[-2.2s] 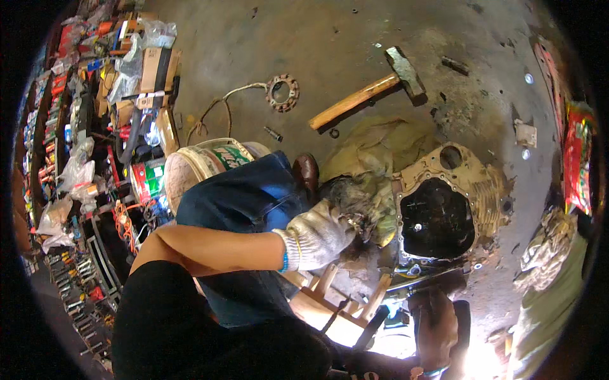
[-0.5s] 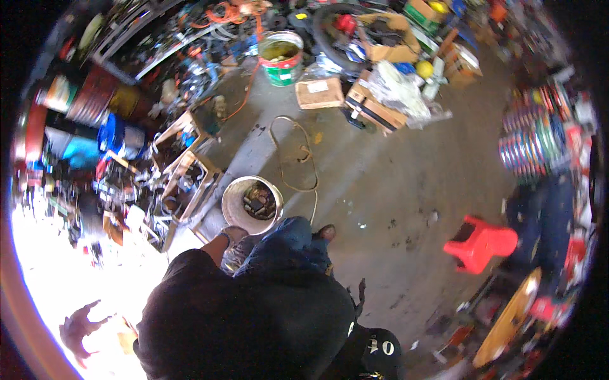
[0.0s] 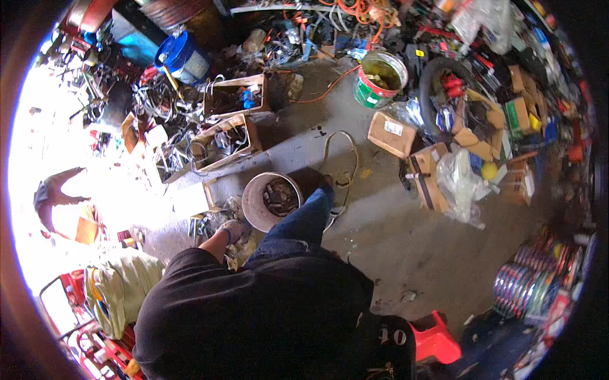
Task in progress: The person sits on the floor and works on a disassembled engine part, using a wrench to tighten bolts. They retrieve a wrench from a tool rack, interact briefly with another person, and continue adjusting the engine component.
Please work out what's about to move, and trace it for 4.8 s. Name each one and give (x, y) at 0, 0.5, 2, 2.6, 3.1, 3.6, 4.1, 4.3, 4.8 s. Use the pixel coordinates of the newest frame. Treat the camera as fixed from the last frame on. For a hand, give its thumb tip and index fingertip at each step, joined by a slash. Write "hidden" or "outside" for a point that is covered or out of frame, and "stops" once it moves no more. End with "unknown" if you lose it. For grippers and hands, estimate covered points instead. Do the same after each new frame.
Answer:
left hand: (244, 233)/(243, 233) (253, 203)/(257, 206) outside outside stops
right hand: (386, 284)/(386, 287) (417, 201)/(421, 207) outside outside outside outside unknown

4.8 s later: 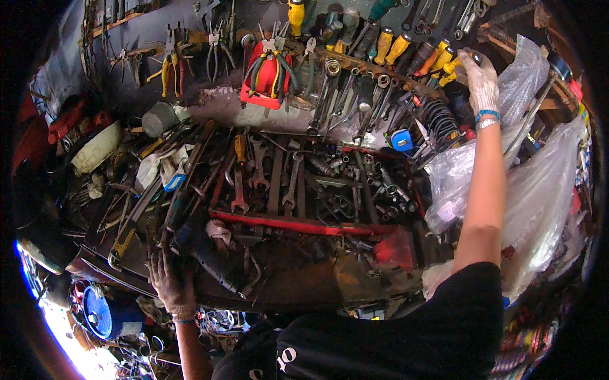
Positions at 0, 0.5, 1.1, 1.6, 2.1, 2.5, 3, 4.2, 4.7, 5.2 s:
yellow-handled screwdriver: (454, 65) (446, 39) (445, 40) (446, 45) stops
right hand: (461, 50)/(465, 52) (447, 27)/(459, 17) (447, 35)/(461, 23) (436, 54)/(457, 37) (439, 64)/(458, 46) (444, 67)/(463, 48) (452, 83)/(470, 66) (442, 118)/(451, 110) (410, 124)/(411, 121) (374, 134)/(375, 130)

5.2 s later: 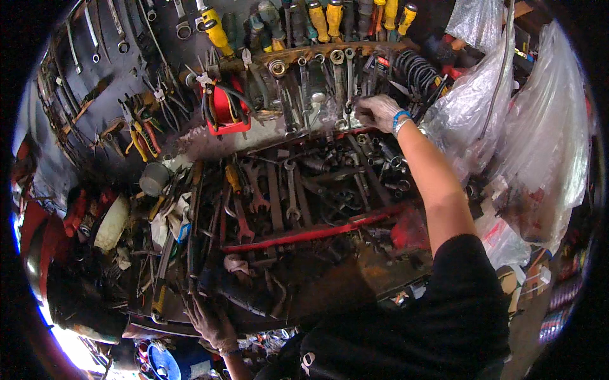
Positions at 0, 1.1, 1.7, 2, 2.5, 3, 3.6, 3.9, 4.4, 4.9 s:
steel ring wrench: (363, 78) (365, 77) (363, 78) (363, 79) (369, 79) (359, 74) (295, 137) (293, 138) (293, 123) (308, 113)
right hand: (357, 111)/(358, 107) (365, 99)/(366, 96) (358, 107)/(359, 96) (363, 97)/(363, 96) (364, 106)/(369, 90) (368, 91)/(365, 88) (335, 118)/(321, 118) (336, 119)/(321, 121) (343, 108)/(327, 107) (356, 106)/(339, 105)

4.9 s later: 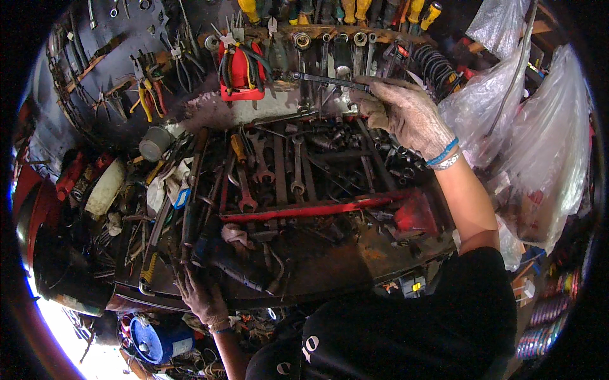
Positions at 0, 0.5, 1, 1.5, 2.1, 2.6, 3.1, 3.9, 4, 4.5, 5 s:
steel ring wrench: (335, 82) (333, 89) (266, 236) (227, 315) (242, 337) (259, 340) (306, 367) (329, 354) (331, 347) (341, 312) (326, 296)
left hand: (211, 276)/(185, 263) (210, 276)/(185, 261) (212, 282)/(193, 265) (237, 328)/(234, 314) (256, 345)/(249, 335) (276, 355)/(269, 342) outside/(315, 365) (337, 374)/(330, 354) (340, 367)/(333, 346) (343, 343)/(343, 328) (337, 323)/(336, 313)
right hand: (379, 84)/(362, 82) (373, 89)/(357, 86) (279, 199)/(275, 207) (210, 302)/(218, 307) (223, 327)/(229, 317) (235, 329)/(250, 319) (282, 343)/(285, 342) (310, 334)/(318, 333) (314, 325)/(322, 324) (364, 175)/(356, 168) (377, 71)/(377, 72)

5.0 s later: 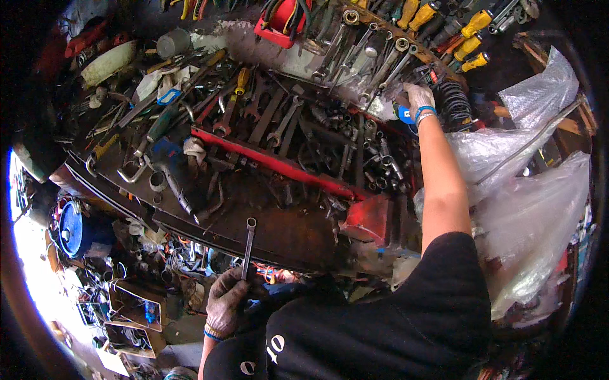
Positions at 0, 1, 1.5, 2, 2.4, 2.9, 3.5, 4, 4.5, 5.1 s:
steel ring wrench: (248, 252) (201, 255) (151, 308) (120, 342) (125, 350) (132, 328) (133, 313) (146, 315) (150, 332) (158, 338)
dark steel ring wrench: (407, 85) (325, 53) hidden hidden hidden hidden (126, 305) (127, 296) (129, 287) (147, 308)
left hand: (245, 284)/(250, 274) (231, 283)/(238, 268) (147, 322)/(153, 307) (127, 340)/(128, 327) (131, 346)/(129, 333) (146, 340)/(145, 326) (165, 332)/(133, 320) (159, 337)/(159, 326) (153, 350)/(143, 336) (161, 340)/(152, 325)
right hand: (402, 85)/(402, 86) (303, 99)/(314, 104) (168, 308)/(169, 307) (154, 349)/(154, 335) (113, 342)/(112, 348) (116, 313)/(117, 323) (138, 316)/(140, 313) (124, 289)/(128, 291) (142, 301)/(147, 302) (159, 321)/(164, 322)

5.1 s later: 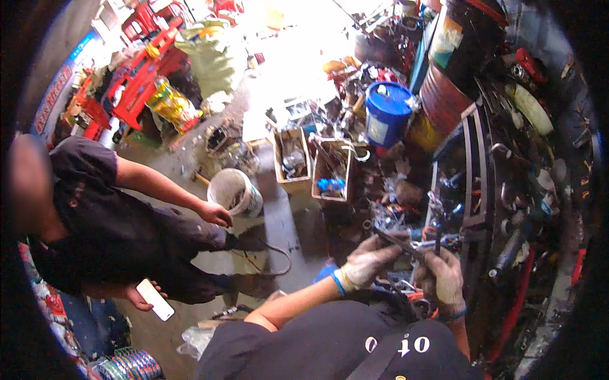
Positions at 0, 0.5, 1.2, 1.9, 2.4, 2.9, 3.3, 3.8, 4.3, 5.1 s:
steel ring wrench: (396, 241) (382, 240) (377, 241) (310, 82) (337, 147) (363, 220) (375, 250) (387, 253) (377, 235) (394, 214)
dark steel ring wrench: (439, 240) (420, 247) (419, 252) hidden hidden (439, 264) (431, 277) (435, 286) hidden hidden
left hand: (398, 248)/(404, 234) (385, 247)/(396, 243) (389, 257)/(398, 240) (303, 98)/(307, 89) (275, 75)/(277, 69) (358, 226)/(376, 212) (367, 256)/(391, 243) (375, 265)/(394, 253) (366, 255)/(378, 251) (385, 243)/(391, 239)
right hand: (429, 253)/(420, 254) (413, 262)/(408, 259) (410, 270)/(403, 267) (426, 271)/(421, 269) (425, 272)/(419, 267) (434, 270)/(430, 256) (443, 268)/(427, 259) (448, 271)/(431, 261) unknown

